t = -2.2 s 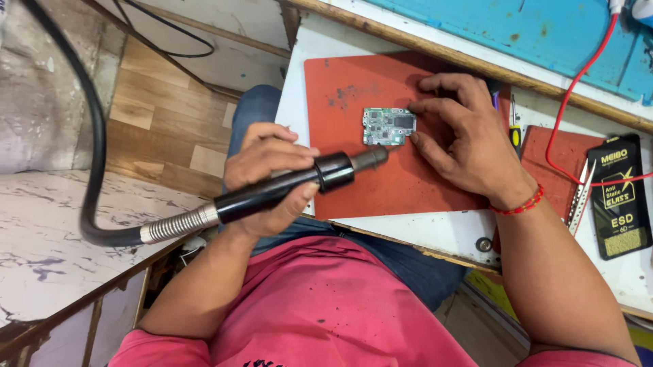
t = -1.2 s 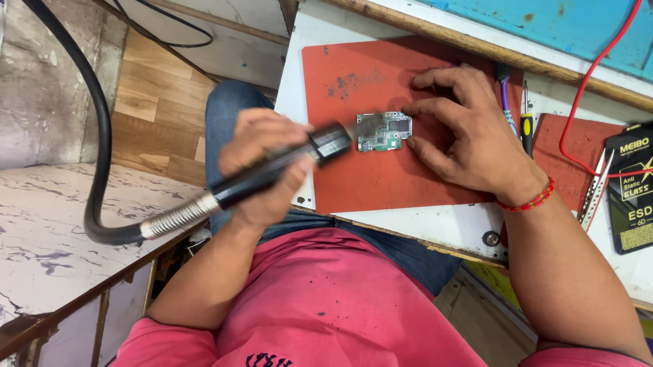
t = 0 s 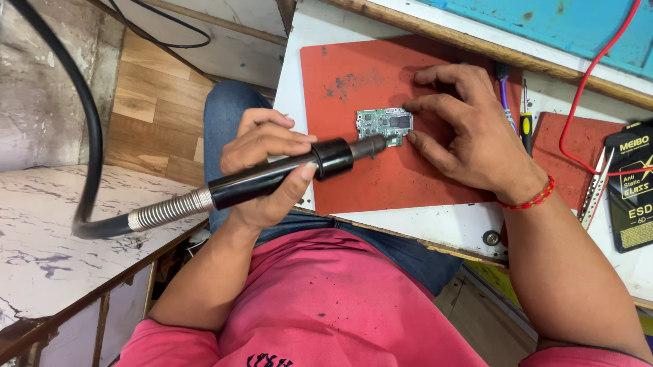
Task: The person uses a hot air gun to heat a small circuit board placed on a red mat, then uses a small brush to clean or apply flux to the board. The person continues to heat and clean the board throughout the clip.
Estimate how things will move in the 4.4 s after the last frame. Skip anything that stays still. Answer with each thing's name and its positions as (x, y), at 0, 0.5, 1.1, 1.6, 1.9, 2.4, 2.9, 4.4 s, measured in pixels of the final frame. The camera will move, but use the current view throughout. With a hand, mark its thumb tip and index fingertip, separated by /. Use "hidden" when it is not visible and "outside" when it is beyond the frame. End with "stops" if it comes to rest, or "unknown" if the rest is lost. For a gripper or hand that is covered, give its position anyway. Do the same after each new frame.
black hot air gun: (283, 175) (282, 179) (275, 159) (279, 159) (278, 157) (283, 165) (293, 175) (292, 165)
small green circuit board: (385, 125) (387, 121) (392, 114) (388, 117) (385, 124) (378, 128) (380, 126) (395, 121)
left hand: (317, 167)/(307, 153) (314, 169)/(306, 149) (300, 141)/(288, 130) (309, 147)/(295, 128) (310, 151)/(294, 130) (319, 164)/(308, 137) (328, 175)/(317, 149) (321, 152)/(310, 137)

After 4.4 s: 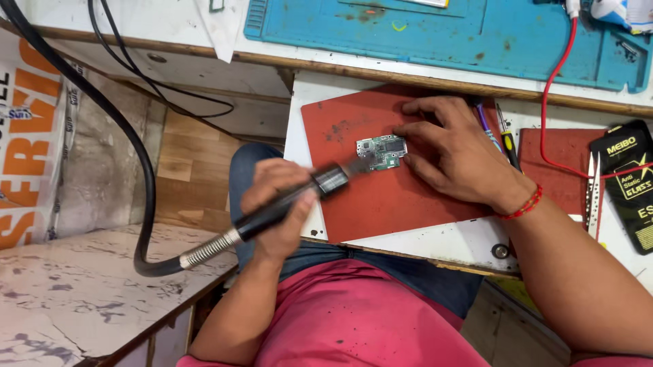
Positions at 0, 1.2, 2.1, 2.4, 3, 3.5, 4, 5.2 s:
black hot air gun: (293, 203) (284, 197) (282, 217) (275, 202) (289, 222) (288, 217) (293, 224) (276, 205)
small green circuit board: (382, 152) (378, 154) (369, 155) (372, 156) stops
left hand: (317, 189)/(307, 177) (306, 186)/(296, 173) (308, 208)/(301, 192) (296, 189)/(292, 177) (316, 220)/(306, 201) (319, 213)/(309, 191) (321, 222)/(311, 202) (302, 195)/(292, 180)
right hand: (411, 159)/(399, 129) (404, 158)/(392, 132) (400, 159)/(387, 133) (402, 164)/(388, 133) (405, 164)/(389, 138) stops

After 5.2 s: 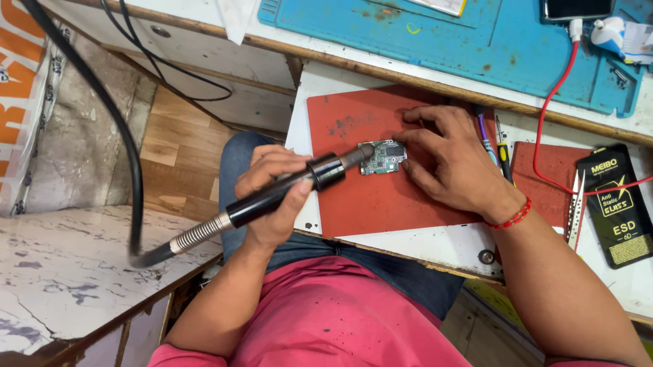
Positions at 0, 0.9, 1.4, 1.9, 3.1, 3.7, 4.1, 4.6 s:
black hot air gun: (287, 192) (293, 203) (301, 204) (296, 199) (294, 193) (300, 205) (287, 190) (280, 190)
left hand: (314, 184)/(304, 168) (318, 195)/(308, 178) (327, 203)/(319, 180) (323, 198)/(314, 175) (322, 184)/(311, 168) (332, 202)/(325, 180) (311, 181)/(302, 168) (302, 178)/(297, 167)

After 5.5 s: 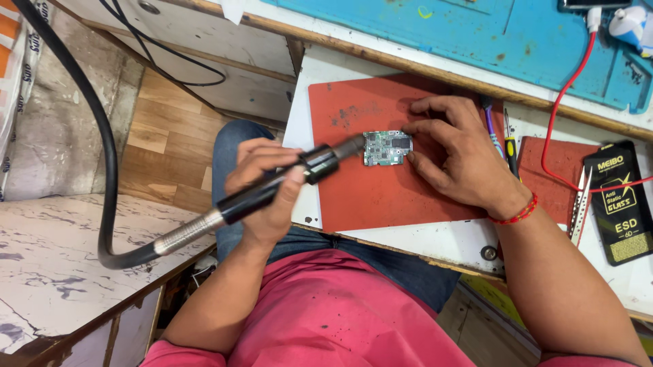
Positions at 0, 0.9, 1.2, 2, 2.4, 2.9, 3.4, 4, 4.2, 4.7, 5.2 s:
black hot air gun: (279, 186) (297, 196) (293, 190) (294, 197) (290, 195) (283, 189) (282, 187) (298, 207) (299, 210) (295, 211) (291, 205)
left hand: (304, 169)/(296, 163) (325, 188)/(315, 172) (322, 185)/(313, 168) (329, 196)/(319, 174) (321, 184)/(313, 170) (311, 177)/(303, 165) (310, 176)/(301, 163) (327, 200)/(318, 183) (326, 207)/(320, 184) (327, 202)/(319, 184) (322, 202)/(313, 181)

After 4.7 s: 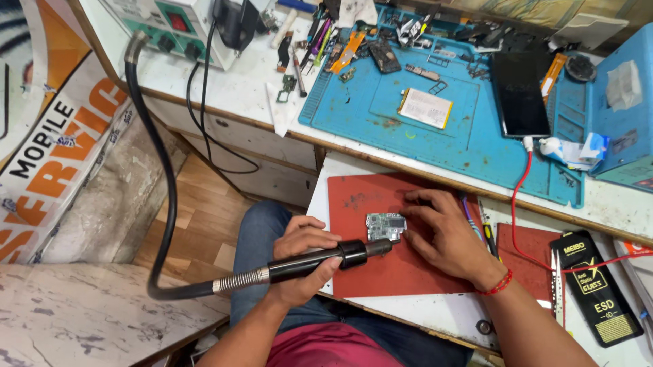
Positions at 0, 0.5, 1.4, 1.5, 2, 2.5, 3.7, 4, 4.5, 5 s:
black hot air gun: (317, 262) (315, 257) (301, 246) (298, 240) (313, 242) (316, 251) (183, 45) (214, 28) (227, 59) (227, 59)
purple toothbrush: (470, 218) (470, 218) (470, 218) (470, 218) (470, 218) (470, 218) (447, 213) (452, 228) (423, 244) (416, 235)
left hand: (340, 261)/(334, 246) (336, 260)/(330, 244) (319, 237)/(312, 230) (315, 230)/(308, 224) (337, 245)/(327, 231) (337, 254)/(329, 238) (164, 76)/(179, 59) (196, 53)/(211, 49) (361, 207)/(354, 190) (374, 243)/(367, 212)
right hand: (408, 235)/(403, 211) (406, 230)/(400, 206) (405, 228)/(400, 206) (405, 228)/(400, 207) (406, 232)/(399, 209) (406, 231)/(398, 209) (425, 245)/(447, 220) (444, 249)/(453, 231) (423, 261)/(425, 239) (407, 277)/(394, 233)

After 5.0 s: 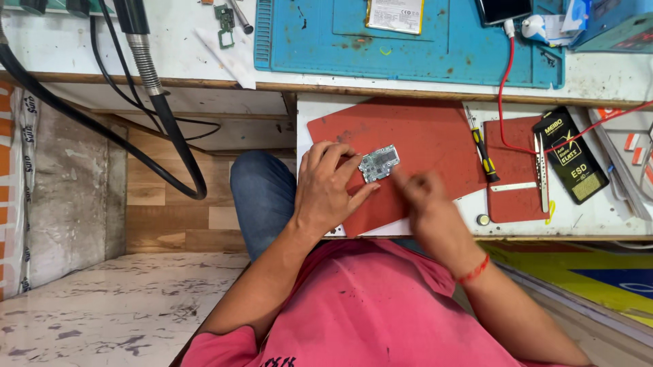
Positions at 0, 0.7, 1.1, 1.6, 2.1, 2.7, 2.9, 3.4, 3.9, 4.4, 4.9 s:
purple toothbrush: (409, 169) (399, 160) (402, 159) (378, 183) (384, 181) (379, 170) (397, 178) (395, 170) (381, 187) (379, 180) (383, 180)
left hand: (373, 191)/(358, 162) (377, 190)/(360, 161) (377, 192)/(361, 164) (371, 189)/(357, 160) (372, 189)/(358, 161) (370, 190)/(358, 162) (375, 187)/(360, 156) (371, 193)/(356, 168) (375, 193)/(357, 164) (372, 193)/(351, 165) (371, 205)/(348, 174)

